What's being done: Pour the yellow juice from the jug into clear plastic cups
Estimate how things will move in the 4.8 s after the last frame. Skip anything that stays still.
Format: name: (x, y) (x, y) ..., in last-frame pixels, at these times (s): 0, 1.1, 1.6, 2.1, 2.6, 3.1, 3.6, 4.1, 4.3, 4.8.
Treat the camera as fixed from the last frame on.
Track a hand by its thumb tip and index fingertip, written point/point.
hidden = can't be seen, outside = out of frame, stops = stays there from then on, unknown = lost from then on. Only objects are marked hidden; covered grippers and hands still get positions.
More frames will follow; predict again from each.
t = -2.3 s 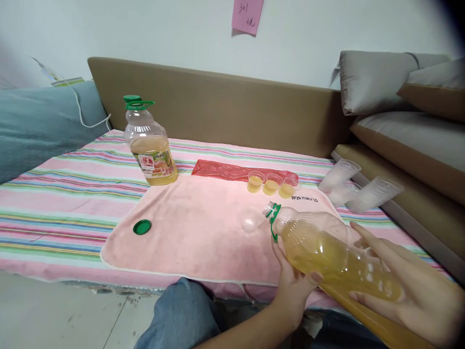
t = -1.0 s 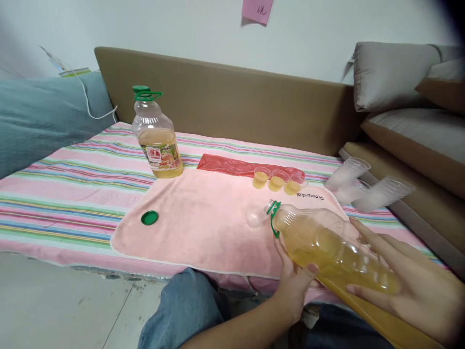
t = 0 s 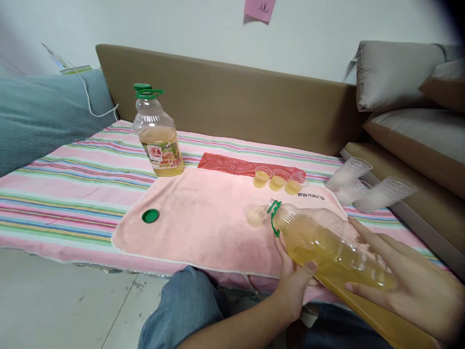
left hand: (314, 258)/(279, 234) (315, 258)/(278, 235) (314, 258)/(278, 233) (314, 258)/(278, 234) (313, 259)/(277, 236) (312, 257)/(277, 236) (313, 258)/(275, 236) (315, 258)/(276, 235) (314, 257)/(277, 233) (327, 253)/(273, 209)
right hand: (346, 274)/(352, 219) (344, 274)/(351, 219) (344, 274)/(351, 219) (344, 274)/(350, 219) (345, 274)/(350, 220) (344, 272)/(349, 219) (344, 273)/(349, 219) (345, 274)/(350, 221) (343, 271)/(348, 220) (341, 265)/(353, 211)

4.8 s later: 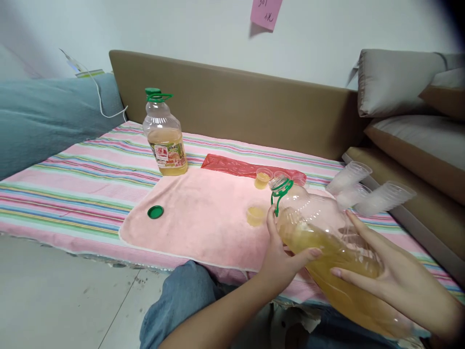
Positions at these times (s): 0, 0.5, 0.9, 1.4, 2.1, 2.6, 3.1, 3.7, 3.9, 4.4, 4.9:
open clear juice jug with green handle: (328, 250) (312, 246) (237, 205) (184, 188) (182, 181) stops
small clear plastic cup of juice: (256, 214) (256, 214) (256, 214) (256, 214) (256, 214) (254, 212) (272, 207) (321, 195) (321, 191) (309, 187) (309, 189)
left hand: (320, 250)/(272, 209) (328, 264)/(252, 190) (249, 222)/(170, 147) (189, 196)/(157, 160) (175, 189)/(136, 172) (249, 210)/(245, 200) (271, 215)/(273, 194) (276, 224)/(283, 217) (278, 229)/(286, 224) (276, 232)/(282, 235) (275, 231)/(282, 234)
right hand: (334, 263)/(348, 213) (312, 264)/(335, 209) (235, 237)/(266, 179) (181, 208)/(206, 167) (279, 196)/(283, 180) (259, 219)/(260, 202) (273, 210)/(277, 197) (325, 194)/(331, 191) (323, 189)/(329, 188) (308, 186)/(316, 184) (304, 190)/(313, 187)

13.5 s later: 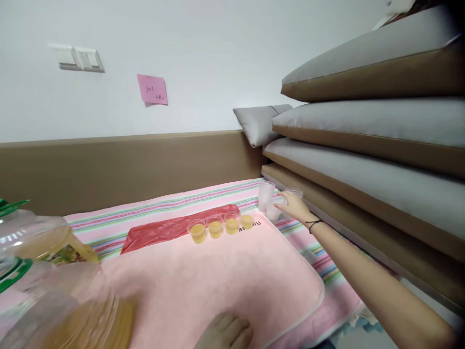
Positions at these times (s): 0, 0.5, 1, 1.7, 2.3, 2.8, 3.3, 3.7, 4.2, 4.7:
empty clear plastic cup: (267, 188) (267, 189) (276, 184) (278, 243) (298, 237) (308, 238) (307, 239) (313, 238) (313, 231) (332, 226)
short stack of clear plastic cups: (267, 193) (267, 193) (273, 189) (264, 247) (281, 237) (282, 235) (280, 236) (277, 233) (259, 225) (267, 191)
right hand: (275, 205)/(275, 196) (271, 203)/(273, 193) (276, 194)/(278, 182) (284, 237)/(285, 220) (291, 239)/(305, 216) (294, 242)/(312, 216) (294, 246)/(313, 220) (302, 241)/(325, 219) (322, 230)/(343, 222) (352, 227)/(363, 230)

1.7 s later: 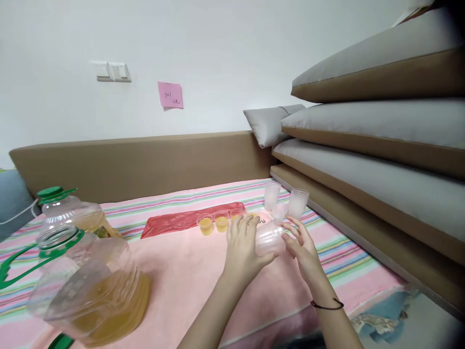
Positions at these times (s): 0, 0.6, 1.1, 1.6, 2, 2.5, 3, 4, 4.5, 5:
empty clear plastic cup: (275, 236) (295, 232) (304, 233) (302, 234) (308, 233) (310, 228) (331, 225) (318, 225) (282, 234) (235, 259)
short stack of clear plastic cups: (263, 239) (279, 232) (281, 231) (278, 231) (276, 229) (261, 221) (271, 190) (272, 191) (273, 194) (273, 194)
left hand: (274, 253)/(259, 219) (288, 242)/(285, 219) (291, 248)/(290, 224) (289, 246)/(290, 223) (285, 247)/(283, 223) (277, 232)/(267, 218) (284, 190)/(272, 185) (288, 198)/(284, 185) (273, 250)/(262, 214) (230, 276)/(219, 239)
right hand: (281, 231)/(285, 216) (288, 233)/(304, 214) (291, 237)/(311, 214) (291, 240)/(311, 218) (298, 236)/(323, 217) (319, 228)/(342, 222) (350, 227)/(364, 231) (334, 224)/(347, 225) (278, 236)/(294, 217) (234, 265)/(248, 228)

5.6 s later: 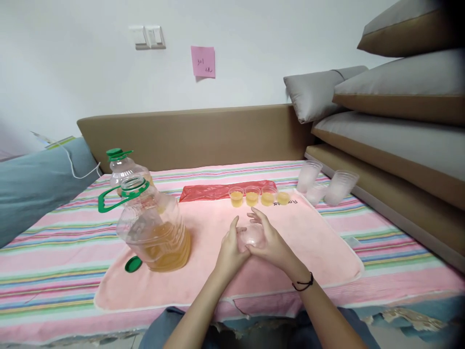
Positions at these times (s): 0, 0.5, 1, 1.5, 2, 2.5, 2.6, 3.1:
open clear juice jug with green handle: (154, 229) (154, 229) (154, 229) (154, 229) (154, 229) (154, 229) (154, 229) (172, 234)
left hand: (251, 249)/(238, 218) (251, 248)/(237, 220) (251, 248)/(237, 220) (250, 249)/(236, 221) (225, 243)/(224, 219) (138, 260)/(112, 258) (120, 260)/(99, 254) (107, 255)/(116, 245)
right hand: (250, 243)/(252, 210) (251, 244)/(256, 212) (251, 244)/(255, 212) (249, 245)/(254, 213) (249, 247)/(255, 215) (232, 247)/(235, 248) (207, 251)/(207, 257) (108, 238)/(98, 224)

